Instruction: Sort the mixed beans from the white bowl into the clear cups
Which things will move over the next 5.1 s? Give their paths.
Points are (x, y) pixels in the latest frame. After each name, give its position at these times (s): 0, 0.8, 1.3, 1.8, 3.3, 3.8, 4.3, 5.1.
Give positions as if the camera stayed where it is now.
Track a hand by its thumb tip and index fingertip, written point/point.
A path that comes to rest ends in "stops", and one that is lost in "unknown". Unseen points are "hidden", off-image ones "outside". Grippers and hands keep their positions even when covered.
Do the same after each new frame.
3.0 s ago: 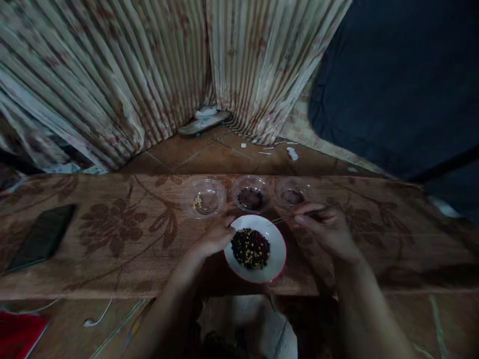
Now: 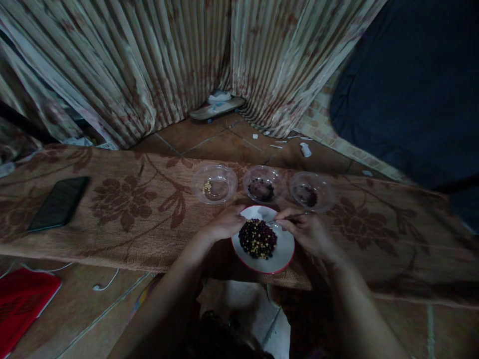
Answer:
metal tweezers: (287, 218) (342, 200) (348, 196) (293, 216) (355, 197) (295, 219) stops
right hand: (278, 221)/(276, 225) (330, 197)/(330, 200) (330, 194)/(330, 197) (282, 221)/(280, 222) (341, 190)/(340, 194) (288, 221)/(286, 223) stops

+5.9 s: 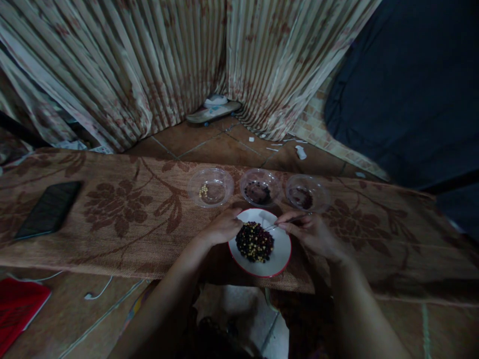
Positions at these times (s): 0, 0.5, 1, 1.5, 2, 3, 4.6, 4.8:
metal tweezers: (287, 221) (288, 221) (273, 182) (302, 200) (289, 220) (287, 222) (350, 204) (317, 211)
right hand: (278, 225)/(277, 227) (279, 225)/(278, 227) (256, 184)/(256, 187) (285, 201)/(285, 203) (278, 222)/(276, 223) (276, 225)/(274, 227) (334, 198)/(332, 201) (305, 211)/(302, 212)

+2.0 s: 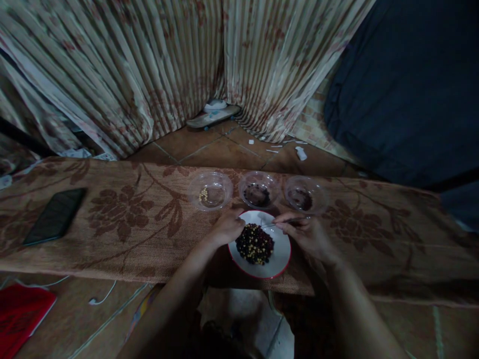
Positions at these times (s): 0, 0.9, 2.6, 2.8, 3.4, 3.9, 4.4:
metal tweezers: (287, 221) (285, 224) (348, 204) (314, 212) (285, 224) (287, 224) (353, 201)
right hand: (276, 224)/(275, 225) (274, 227)/(272, 229) (331, 198)/(330, 201) (302, 213)/(300, 213) (275, 227)/(273, 229) (277, 226)/(276, 228) (338, 196)/(338, 200)

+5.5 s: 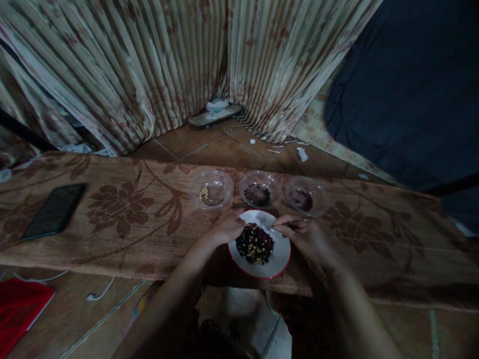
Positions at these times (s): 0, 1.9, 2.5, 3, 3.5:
metal tweezers: (285, 224) (286, 223) (351, 203) (291, 221) (283, 223)
right hand: (275, 227)/(273, 230) (275, 227)/(273, 229) (336, 197)/(335, 200) (284, 223)/(281, 224) (273, 226)/(271, 228)

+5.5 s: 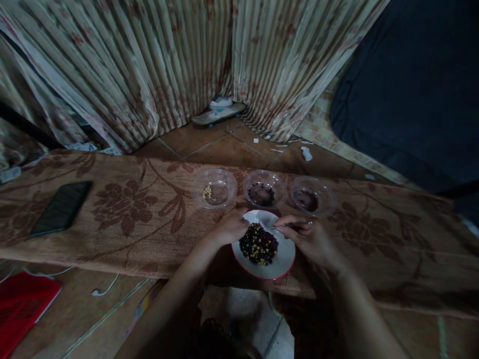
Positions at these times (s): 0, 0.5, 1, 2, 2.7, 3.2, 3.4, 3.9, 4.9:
metal tweezers: (288, 225) (287, 225) (295, 220) (295, 223) (292, 225) (341, 209) (364, 204) (293, 222) (289, 224)
right hand: (277, 229)/(275, 230) (276, 229)/(274, 232) (284, 223)/(282, 225) (287, 226)/(285, 226) (280, 228)/(279, 230) (325, 206)/(326, 208) (351, 198)/(352, 201) (285, 227)/(282, 227) (279, 227)/(276, 230)

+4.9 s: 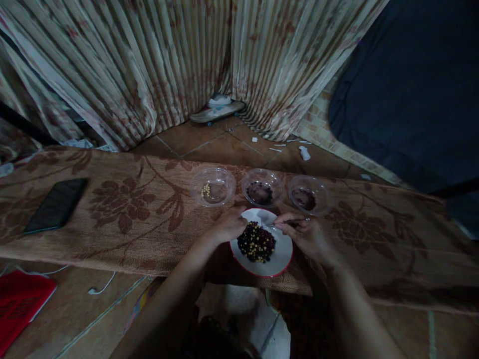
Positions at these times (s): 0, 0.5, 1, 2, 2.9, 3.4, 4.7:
metal tweezers: (287, 222) (288, 222) (285, 222) (326, 211) (289, 223) (288, 223) (292, 222)
right hand: (277, 225)/(274, 228) (279, 224)/(276, 226) (274, 226)/(272, 228) (310, 211)/(308, 211) (279, 225)/(277, 227) (277, 226)/(276, 230) (281, 226)/(279, 227)

